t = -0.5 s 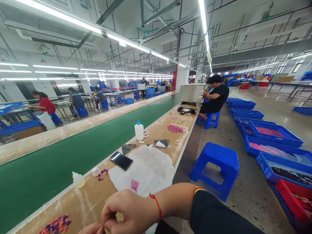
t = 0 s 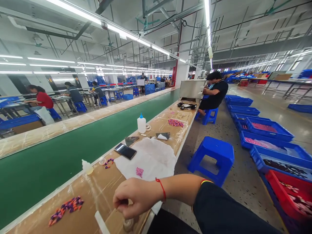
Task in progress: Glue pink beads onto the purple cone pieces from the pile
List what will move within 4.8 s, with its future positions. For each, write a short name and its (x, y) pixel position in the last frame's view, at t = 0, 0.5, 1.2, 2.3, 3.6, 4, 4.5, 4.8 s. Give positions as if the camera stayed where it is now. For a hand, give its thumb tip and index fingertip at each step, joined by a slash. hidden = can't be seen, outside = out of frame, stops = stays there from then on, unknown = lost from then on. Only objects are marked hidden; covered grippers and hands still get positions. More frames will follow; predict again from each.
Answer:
right hand: (120, 212)/(120, 209) (130, 209)/(130, 211) (132, 213)/(137, 212) outside (139, 211)/(142, 213) (137, 211)/(141, 213) (137, 212)/(141, 212) (135, 213)/(139, 214)

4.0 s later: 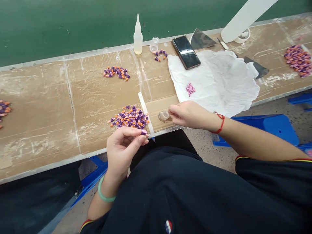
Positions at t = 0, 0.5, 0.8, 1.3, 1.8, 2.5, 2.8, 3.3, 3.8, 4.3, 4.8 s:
purple cone piece with orange tip: (144, 133) (146, 133) (147, 132) (151, 135) (153, 135) (160, 136) (160, 134) (161, 130) (166, 130) (172, 128) (141, 126)
left hand: (146, 136)/(140, 135) (149, 136)/(143, 135) (150, 136)/(144, 134) (152, 139)/(146, 137) (156, 141)/(149, 139) (163, 139)/(156, 137) (164, 138)/(156, 135) (167, 133)/(157, 133) (167, 134)/(162, 133) (174, 131)/(169, 130) (146, 126)/(142, 127)
right hand: (173, 115)/(175, 118) (172, 115)/(174, 117) (172, 115)/(175, 118) (160, 132)/(166, 137) (161, 134)/(166, 139) (167, 134)/(171, 141) (167, 132)/(171, 139) (167, 129)/(169, 136) (170, 128)/(174, 136) (177, 128)/(181, 134) (176, 116)/(178, 121)

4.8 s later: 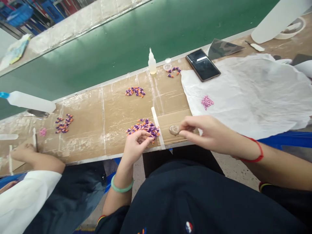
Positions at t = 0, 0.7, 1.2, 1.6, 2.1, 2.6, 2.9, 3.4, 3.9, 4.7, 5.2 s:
purple cone piece with orange tip: (151, 137) (141, 92) (149, 106) (159, 120) (176, 126) (192, 127) (191, 127) (188, 131) (165, 131) (157, 139) (158, 138)
tiny pink bead: hidden hidden hidden hidden (203, 112) (197, 125) (198, 125) (192, 130) (185, 129) hidden hidden
left hand: (155, 139)/(152, 138) (143, 95)/(143, 97) (150, 106)/(146, 105) (162, 122)/(156, 121) (177, 125)/(177, 129) (195, 127)/(194, 133) (192, 127)/(189, 132) (189, 131)/(187, 136) (168, 130)/(164, 132) (161, 140)/(158, 141) (162, 141)/(158, 140)
right hand: (180, 132)/(183, 137) (218, 108)/(217, 115) (220, 108)/(218, 110) (207, 111)/(206, 113) (205, 112)/(204, 117) (199, 123)/(200, 131) (200, 125)/(204, 129) (196, 130)/(198, 134) (188, 127)/(191, 133) (178, 130)/(183, 134) (178, 131)/(184, 136)

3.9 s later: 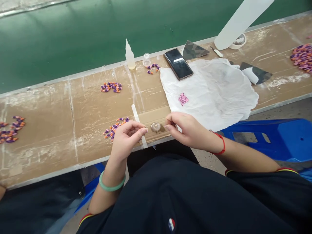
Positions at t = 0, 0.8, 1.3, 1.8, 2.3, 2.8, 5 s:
purple cone piece with orange tip: (146, 131) (138, 140) (139, 139) (144, 148) (147, 146) (147, 145) hidden
tiny pink bead: (165, 127) hidden hidden (148, 145) (150, 144) (150, 143) hidden
left hand: (148, 129)/(145, 131) (142, 140)/(139, 141) (143, 141)/(139, 141) (147, 153)/(143, 151) (149, 151)/(143, 152) (149, 150)/(145, 149) (100, 138)/(102, 137)
right hand: (168, 125)/(170, 130) (159, 128)/(164, 131) (159, 129)/(164, 134) (145, 147)/(152, 147) (151, 146)/(154, 147) (154, 143)/(157, 147) unknown

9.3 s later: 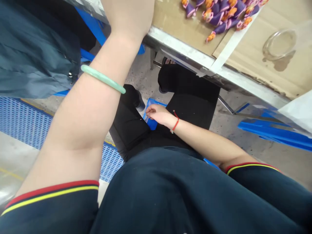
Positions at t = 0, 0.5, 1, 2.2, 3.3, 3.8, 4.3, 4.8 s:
purple cone piece with orange tip: hidden hidden hidden outside hidden hidden outside (261, 44)
right hand: (146, 115)/(144, 116) (141, 122)/(140, 123) (144, 121)/(144, 123) unknown

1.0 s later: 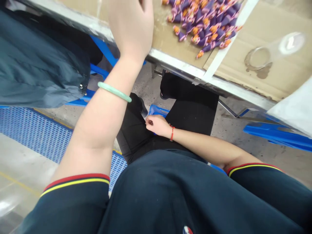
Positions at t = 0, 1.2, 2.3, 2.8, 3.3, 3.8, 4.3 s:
purple cone piece with orange tip: hidden outside hidden hidden (275, 68) (241, 60) (240, 61)
right hand: (148, 126)/(148, 127) outside unknown

